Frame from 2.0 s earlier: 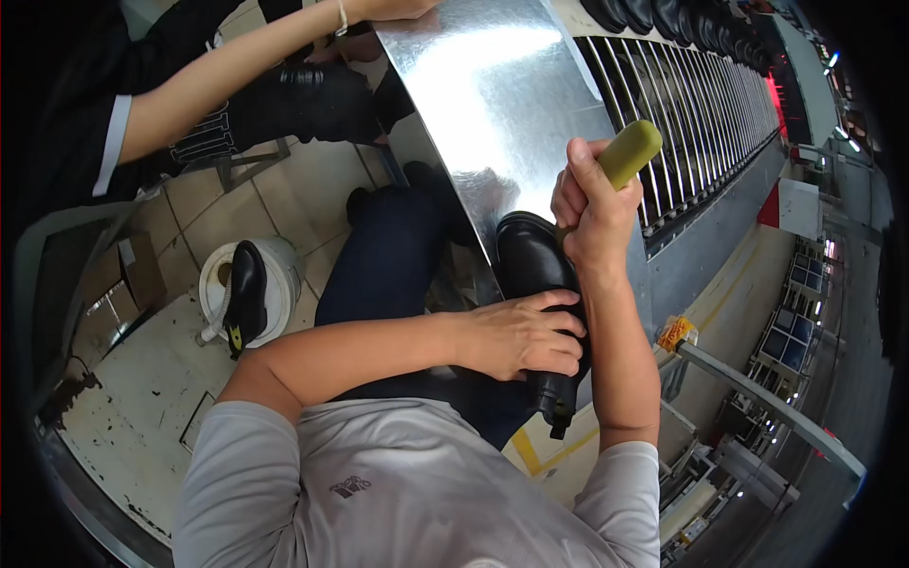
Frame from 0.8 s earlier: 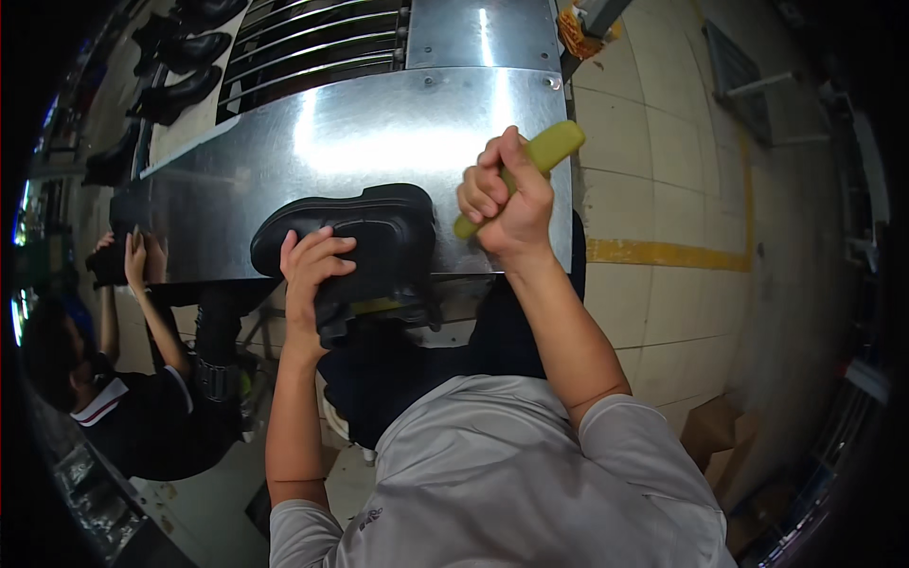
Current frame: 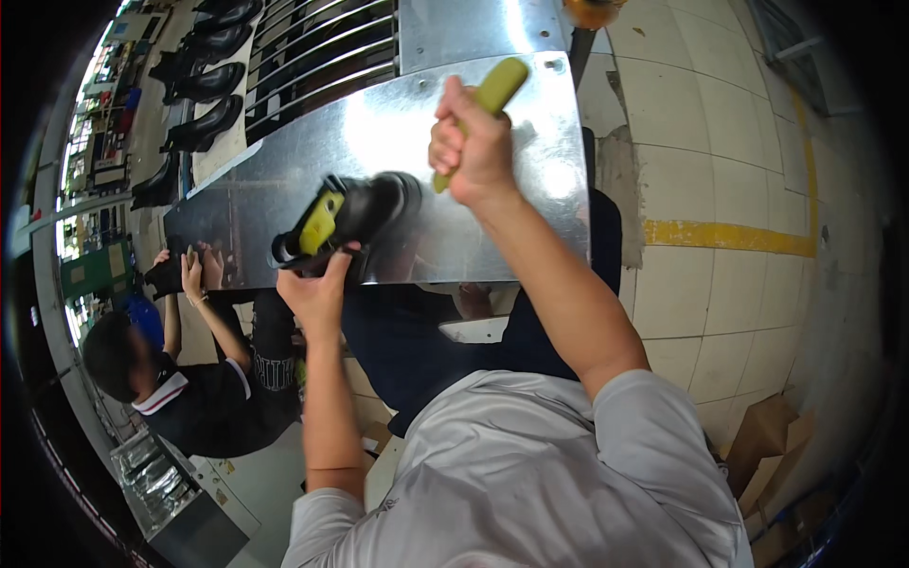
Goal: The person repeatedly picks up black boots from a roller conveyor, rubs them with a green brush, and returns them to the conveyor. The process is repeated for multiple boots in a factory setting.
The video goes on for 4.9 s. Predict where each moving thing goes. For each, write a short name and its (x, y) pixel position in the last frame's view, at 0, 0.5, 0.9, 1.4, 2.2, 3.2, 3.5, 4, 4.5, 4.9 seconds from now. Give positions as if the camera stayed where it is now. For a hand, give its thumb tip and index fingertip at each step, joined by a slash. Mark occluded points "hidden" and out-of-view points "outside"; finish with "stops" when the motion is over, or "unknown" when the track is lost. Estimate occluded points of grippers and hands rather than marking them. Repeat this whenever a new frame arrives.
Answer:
green stick-shaped brush tool: (480, 122) (533, 189) (528, 183) (472, 174) (468, 179) (423, 144) (402, 145) (462, 182) (515, 164) (461, 119)
black ankle boot: (345, 224) (323, 230) (343, 264) (357, 265) (334, 251) (319, 237) (320, 236) (317, 235) (327, 219) (338, 237)
left hand: (341, 243)/(316, 225) (256, 156)/(331, 158) (255, 342)/(268, 289) (321, 333)/(291, 302) (416, 243)/(378, 186) (412, 247)/(372, 209) (385, 236)/(378, 218) (387, 236)/(378, 210) (284, 248)/(263, 229) (318, 275)/(284, 235)
right hand: (453, 82)/(449, 116) (512, 156)/(499, 181) (505, 145)/(487, 147) (456, 128)/(452, 124) (460, 129)/(455, 148) (394, 112)/(394, 144) (376, 120)/(377, 156) (428, 164)/(430, 196) (495, 119)/(491, 123) (437, 77)/(437, 104)

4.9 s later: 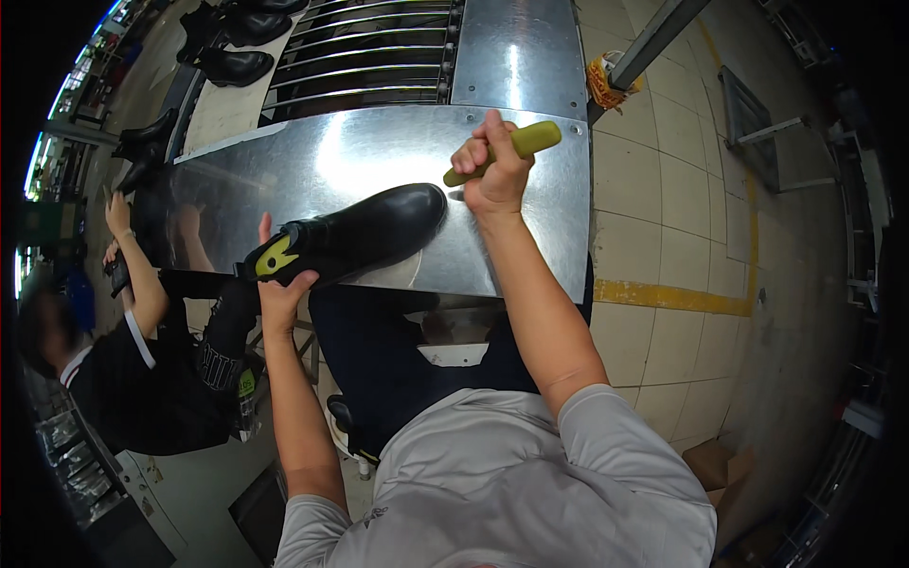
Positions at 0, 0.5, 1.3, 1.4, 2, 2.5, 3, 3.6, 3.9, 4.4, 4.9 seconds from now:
green stick-shaped brush tool: (503, 153) (493, 155) (467, 134) (459, 121) (447, 154) (426, 324) (512, 109) (497, 121) (502, 129) (489, 125) (479, 152)
black ankle boot: (345, 239) (373, 266) (363, 265) (362, 263) (360, 269) (350, 265) (222, 510) outside hidden hidden hidden
left hand: (319, 271)/(285, 224) (368, 310)/(341, 284) (359, 307)/(343, 285) (360, 308)/(347, 287) (365, 303)/(354, 288) (348, 289)/(335, 272) (240, 540)/(224, 521) outside outside (193, 203)/(172, 209) (267, 71)/(222, 106)
right hand: (495, 113)/(485, 135) (469, 120)/(471, 145) (451, 93)/(449, 125) (439, 85)/(438, 114) (413, 121)/(416, 151) (361, 309)/(369, 309) (514, 82)/(494, 82) (489, 95)/(470, 97) (491, 99)/(474, 107) (461, 123)/(469, 126) (449, 161)/(467, 151)

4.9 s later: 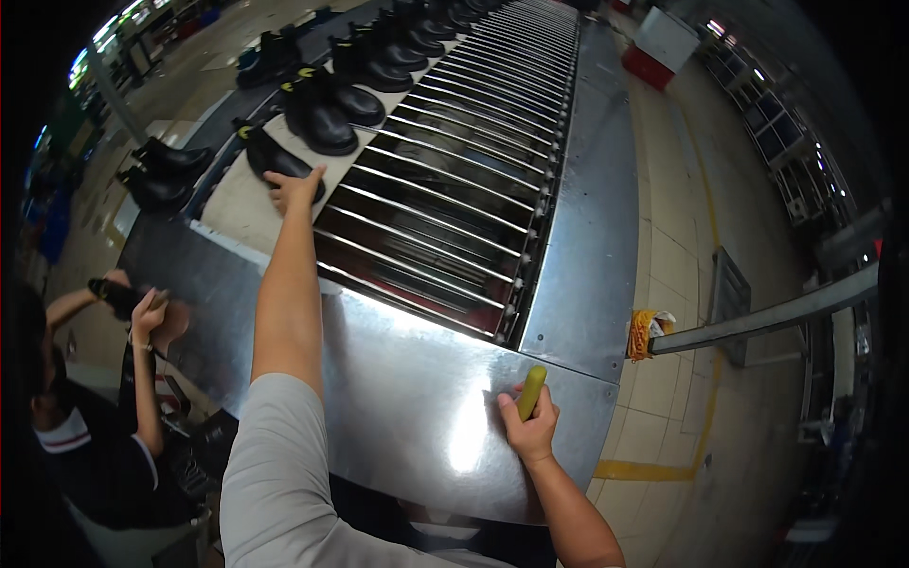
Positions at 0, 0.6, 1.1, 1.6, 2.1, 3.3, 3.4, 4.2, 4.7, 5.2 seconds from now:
green stick-shaped brush tool: (528, 398) (529, 382) (543, 384) (549, 380) (510, 374) outside (516, 562) (477, 468) (471, 442) (454, 473)
black ankle boot: (277, 159) (247, 230) (417, 480) (434, 469) (430, 470) (399, 500) (397, 509) (387, 526) (387, 532) (378, 533)
left hand: (324, 167)/(263, 176) (242, 254)/(273, 223) (387, 455)/(403, 431) (421, 447)/(427, 436) (425, 453)/(431, 443) (391, 480)/(387, 455) (386, 496)/(376, 468) (385, 530)/(354, 491) (386, 537)/(382, 513) (384, 532)/(384, 514)
right hand: (500, 398)/(517, 390) (505, 384)/(519, 385) (529, 371)/(527, 367) (542, 360)/(531, 358) (499, 341)/(488, 365) outside/(474, 551) (484, 560)/(485, 537) (490, 435)/(462, 451) (473, 403)/(458, 429) (427, 470)/(428, 477)

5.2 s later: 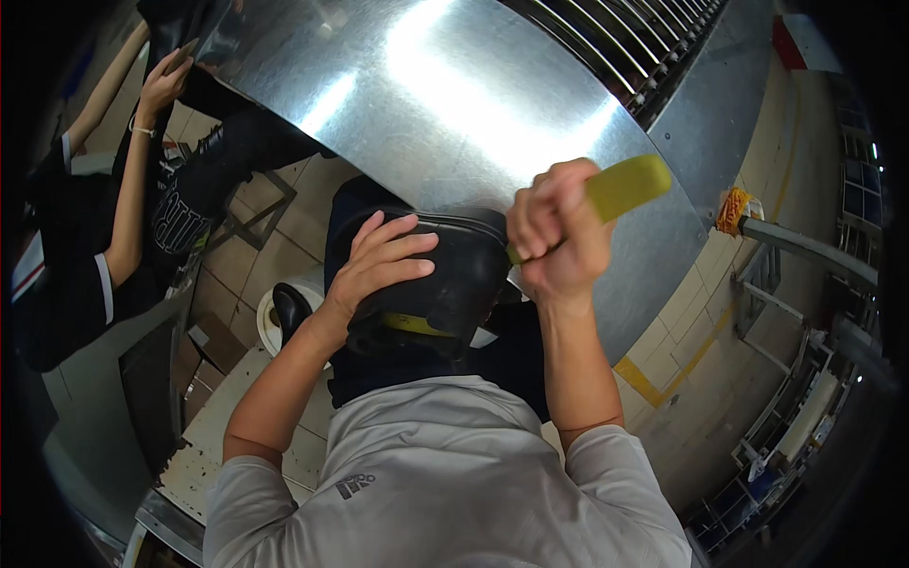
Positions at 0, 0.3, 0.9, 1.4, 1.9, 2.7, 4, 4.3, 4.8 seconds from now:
green stick-shaped brush tool: (594, 206) (585, 191) (583, 160) (674, 288) (649, 222) (453, 24) (650, 299) (632, 261) (634, 237)
black ankle boot: (426, 284) (432, 276) (468, 278) (519, 254) (499, 254) (508, 229) (438, 158) (511, 213) (496, 205)
left hand: (416, 298)/(431, 267) (422, 300)/(434, 260) (446, 300)/(470, 255) (486, 298)/(529, 272) (483, 316)/(519, 294) (509, 292)/(556, 292) (324, 64)/(383, 39) (410, 273)/(372, 225) (555, 256)/(573, 200)
right hand: (560, 186)/(545, 205) (554, 158)/(547, 181) (558, 127)/(552, 152) (680, 253)/(660, 263) (617, 190)/(602, 207) (397, 18)/(427, 36) (665, 271)/(653, 247) (658, 233)/(643, 221) (650, 199)/(631, 206)

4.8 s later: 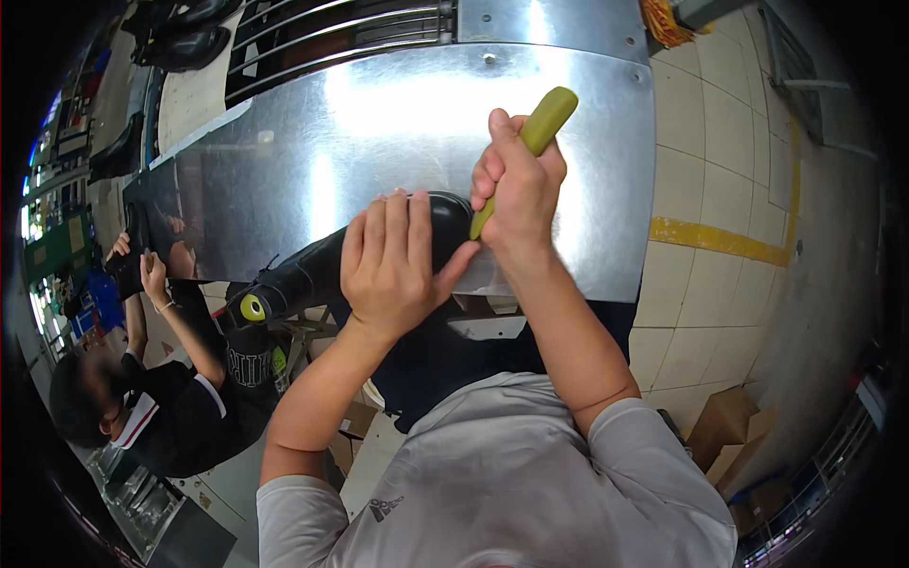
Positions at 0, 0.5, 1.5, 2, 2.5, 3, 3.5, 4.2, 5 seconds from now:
green stick-shaped brush tool: (523, 160) (459, 121) (479, 209) (523, 189) (490, 111) (472, 130) (509, 160) (459, 64) (446, 109)
black ankle boot: (355, 258) (341, 256) (330, 250) (338, 242) (349, 249) (354, 253) (358, 266) outside hidden
left hand: (467, 241)/(419, 191) (476, 254)/(426, 209) (471, 260)/(421, 206) (279, 268)/(223, 236) (328, 298)/(303, 272) (332, 300)/(306, 276) (367, 302)/(339, 271) outside (216, 492)/(207, 512)
right hand: (496, 111)/(497, 132) (419, 98)/(437, 123) (441, 197)/(451, 207) (504, 138)/(501, 142) (460, 65)/(446, 87) (422, 113)/(444, 144) (480, 145)/(487, 160) (446, 73)/(444, 60) (459, 108)/(448, 82)

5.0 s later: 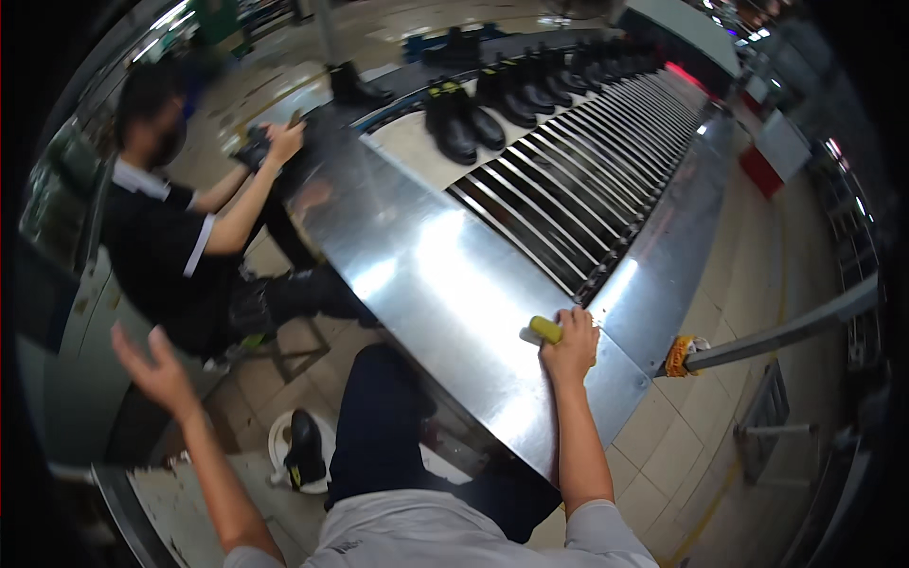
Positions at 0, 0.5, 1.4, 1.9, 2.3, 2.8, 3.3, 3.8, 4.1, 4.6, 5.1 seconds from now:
green stick-shaped brush tool: (550, 331) (543, 341) (549, 333) (567, 369) (607, 353) (570, 286) (569, 336) (564, 347) (571, 349) (575, 324) (567, 365)
black ankle boot: (449, 125) (452, 120) (444, 231) (488, 353) (487, 347) (485, 340) (488, 337) (489, 344) stops
left hand: (153, 325)/(123, 318) (463, 144)/(427, 129) (398, 231)/(452, 212) (489, 348)/(493, 336) (492, 347)/(492, 338) (492, 355)/(490, 347) (486, 355)/(490, 343) (482, 349)/(488, 343) stops
right hand: (555, 336)/(564, 320) (538, 325)/(561, 319) (548, 324)/(568, 316) (565, 348)/(575, 341) (622, 321)/(608, 317) (579, 251)/(562, 271) (579, 308)/(557, 326) (558, 319)/(539, 339) (571, 321)/(548, 344) (586, 293)/(562, 316) (551, 345)/(534, 361)

